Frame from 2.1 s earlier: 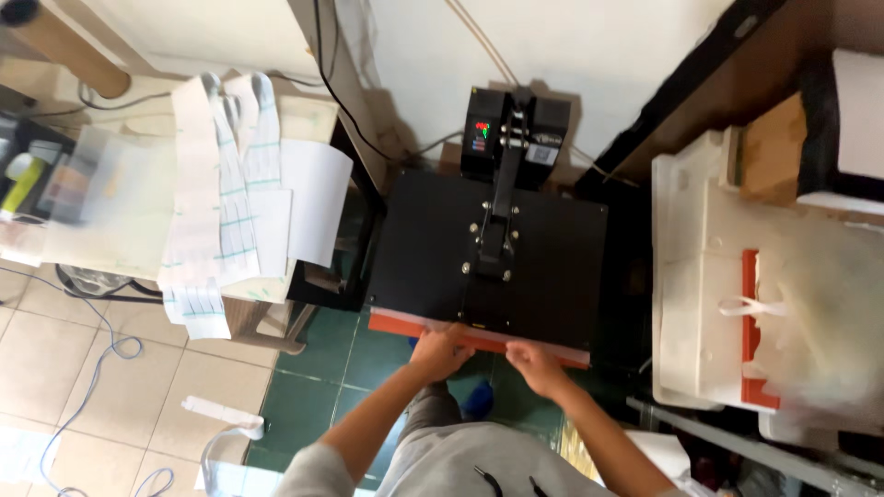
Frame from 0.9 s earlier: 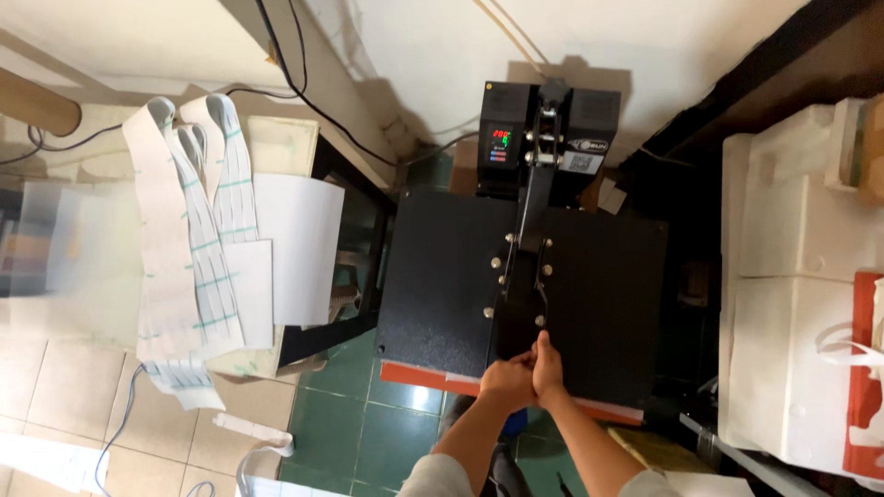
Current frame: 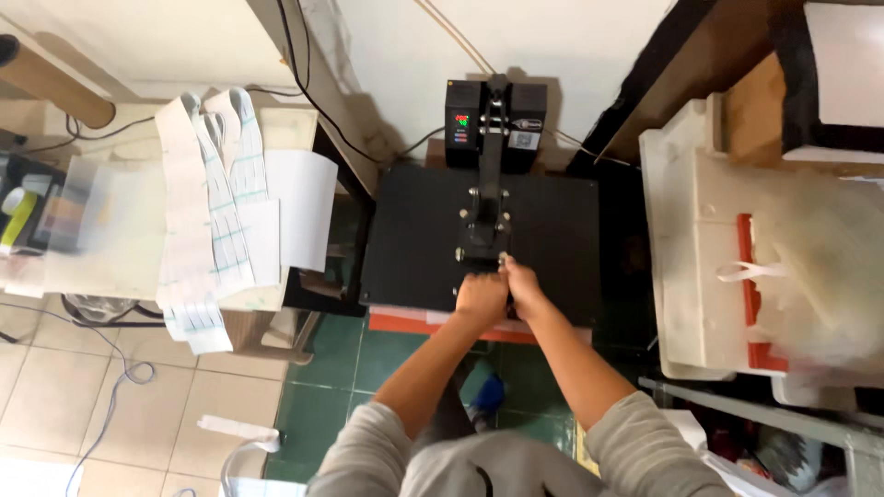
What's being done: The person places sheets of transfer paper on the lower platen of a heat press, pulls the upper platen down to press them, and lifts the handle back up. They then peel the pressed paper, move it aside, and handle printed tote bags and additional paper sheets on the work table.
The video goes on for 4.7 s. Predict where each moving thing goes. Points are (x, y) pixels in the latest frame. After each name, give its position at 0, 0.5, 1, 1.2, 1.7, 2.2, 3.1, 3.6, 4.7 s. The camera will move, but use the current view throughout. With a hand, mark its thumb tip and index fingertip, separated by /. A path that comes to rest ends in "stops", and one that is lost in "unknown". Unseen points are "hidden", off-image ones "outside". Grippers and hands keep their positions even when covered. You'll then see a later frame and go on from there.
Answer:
small white paper sheet: (260, 240) (260, 240) (260, 240) (260, 240) (260, 240) (260, 240) (260, 240) (260, 240) (277, 303)
left hand: (502, 304)/(498, 289) (525, 185)/(529, 143) unknown
right hand: (504, 246)/(493, 264) (514, 191)/(534, 146) (517, 279)/(524, 245) (508, 358)/(511, 336) (530, 421)/(534, 403) (546, 446)/(552, 431) (546, 398)/(551, 398) (447, 410)/(458, 408) (416, 465)/(429, 462)

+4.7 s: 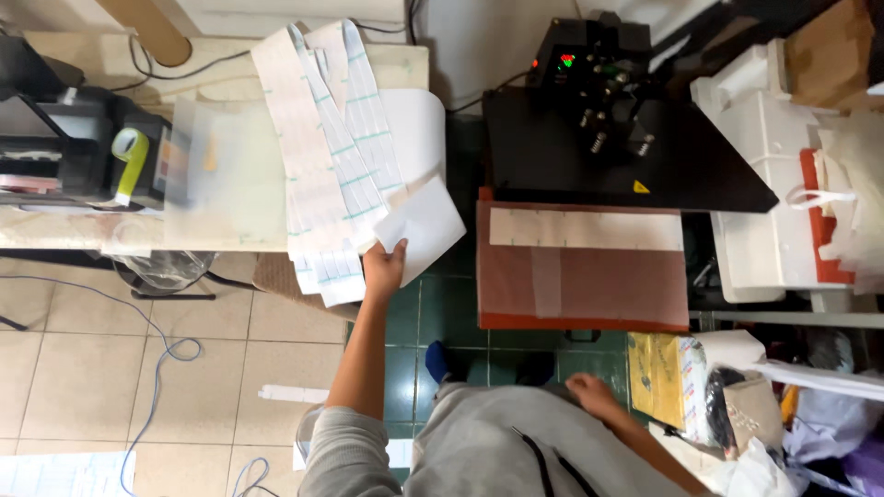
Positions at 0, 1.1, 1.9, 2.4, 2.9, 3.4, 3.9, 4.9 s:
small white paper sheet: (420, 229) (734, 343) (707, 307) (562, 264) (474, 278) (700, 333) (354, 218) (373, 195)
left hand: (404, 238)/(398, 233) (669, 318)/(670, 314) (647, 298)/(648, 305) (565, 297)/(559, 280) (482, 309)/(470, 298) (636, 294)/(643, 285) (368, 252)/(361, 245) (606, 285)/(602, 279)
right hand: (558, 372)/(561, 371) (683, 360)/(672, 359) (672, 352)/(669, 337) (682, 291)/(690, 261) (665, 311)/(666, 290) (628, 317)/(631, 293) (569, 316)/(586, 288) (639, 273)/(633, 266)

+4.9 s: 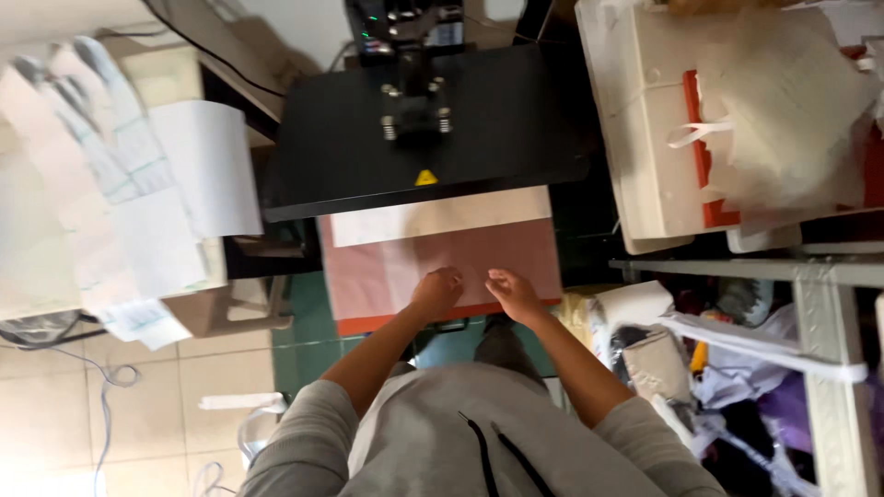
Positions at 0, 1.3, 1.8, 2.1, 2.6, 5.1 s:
long folded transfer paper strip: (441, 217) hidden hidden (434, 237) (448, 228) (314, 312)
left hand: (461, 282)/(461, 274) (541, 214)/(531, 210) (400, 249)/(396, 254) (348, 238)/(336, 240) (341, 232)/(338, 238) outside
right hand: (478, 272)/(482, 260) (548, 228)/(544, 239) (564, 237)/(561, 239) (572, 273)/(569, 284) (583, 335)/(568, 348) (576, 235)/(568, 236)

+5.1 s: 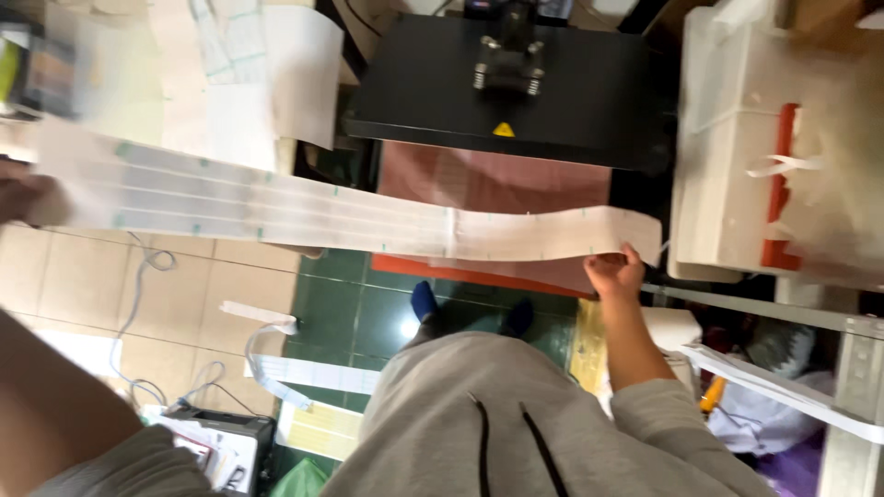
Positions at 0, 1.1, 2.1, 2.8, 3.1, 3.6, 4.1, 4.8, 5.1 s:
long folded transfer paper strip: (373, 221) (425, 185) (477, 178) (490, 179) (508, 187) (580, 192) (582, 201) (496, 168) (459, 190)
left hand: (45, 173)/(44, 177) (185, 216)/(178, 217) (398, 252)/(416, 214) (395, 238)/(398, 230) (403, 235)/(403, 228) (608, 240)/(611, 241) (600, 263)/(601, 263) (419, 250)/(417, 245) (362, 228)/(361, 226)
right hand: (626, 234)/(618, 232) (551, 251)/(573, 240) (536, 273)/(563, 246) (542, 262)/(560, 242) (547, 254)/(561, 237) (536, 253)/(551, 241) (547, 248)/(545, 249) (542, 259)/(560, 240) (549, 259)/(566, 241)

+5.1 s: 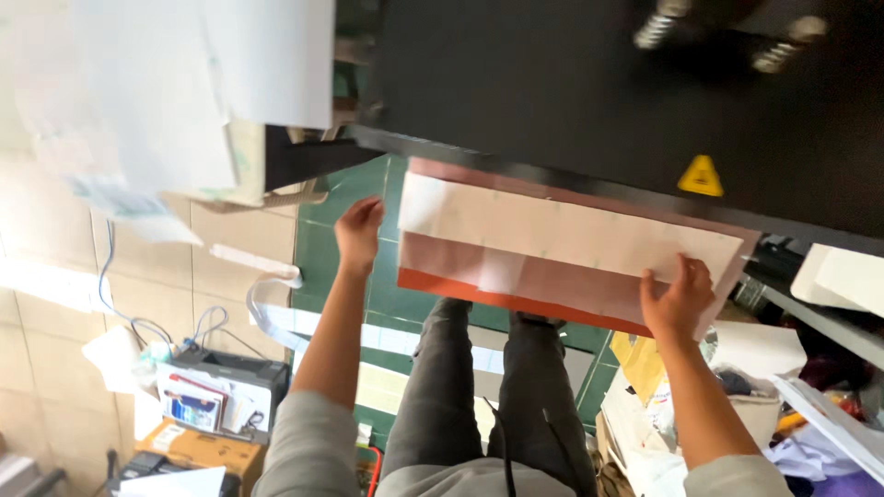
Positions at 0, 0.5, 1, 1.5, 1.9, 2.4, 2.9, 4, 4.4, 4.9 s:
black heat press upper platen with handle: (663, 83) (663, 83) (663, 83) (663, 83) (663, 83) (663, 83) (663, 83) (665, 88) (634, 74) (621, 65)
red sliding lower platen: (559, 246) (559, 246) (559, 246) (557, 244) (573, 222) (582, 195) (481, 180) stops
long folded transfer paper strip: (566, 231) (542, 230) (609, 245) (663, 238) (663, 238) hidden hidden hidden hidden hidden
left hand: (381, 204)/(380, 197) (410, 197)/(413, 193) (396, 289)/(394, 297) (535, 314)/(529, 302) (556, 273)/(553, 254) (567, 230)/(556, 203) (612, 265)/(637, 246) (718, 180)/(701, 148) (636, 206)/(626, 198) (620, 222)/(608, 219)
right hand: (645, 269)/(677, 247) (651, 272)/(684, 250) (669, 277)/(699, 267) (532, 342)/(527, 306) (548, 306)/(548, 273) (571, 286)/(578, 248) (629, 272)/(634, 237) (763, 189)/(755, 184) (657, 208)/(655, 211) (631, 230)/(630, 236)

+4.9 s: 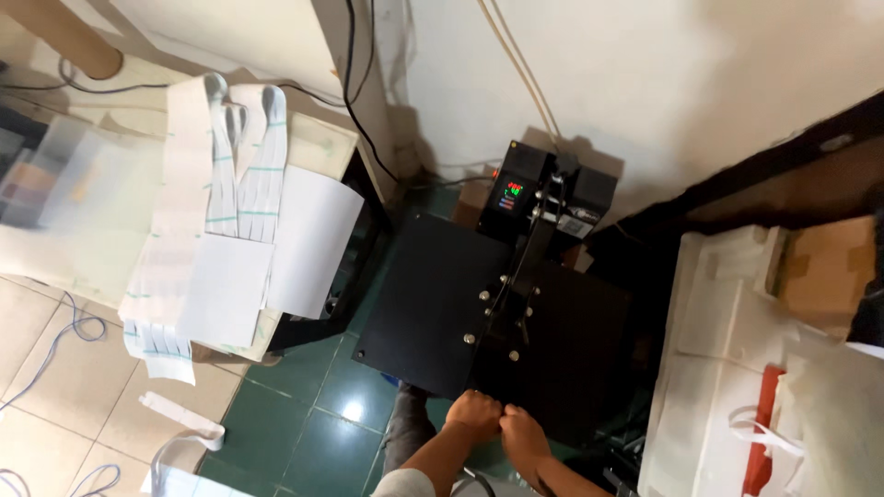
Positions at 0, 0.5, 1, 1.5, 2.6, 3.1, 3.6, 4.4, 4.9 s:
black heat press upper platen with handle: (495, 320) (498, 323) (492, 324) (488, 343) (361, 333) stops
left hand: (498, 420)/(492, 418) (495, 419)/(490, 415) (497, 411)/(493, 409) (491, 407)/(496, 387) outside outside (216, 464)/(214, 456) (234, 386)/(237, 367) (235, 377)/(243, 356)
right hand: (504, 427)/(504, 432) (501, 425)/(500, 429) (501, 421)/(501, 425) (498, 420)/(498, 403) outside/(358, 467) outside/(326, 469) (270, 431)/(266, 404) (315, 355)/(317, 332) (309, 346)/(315, 324)

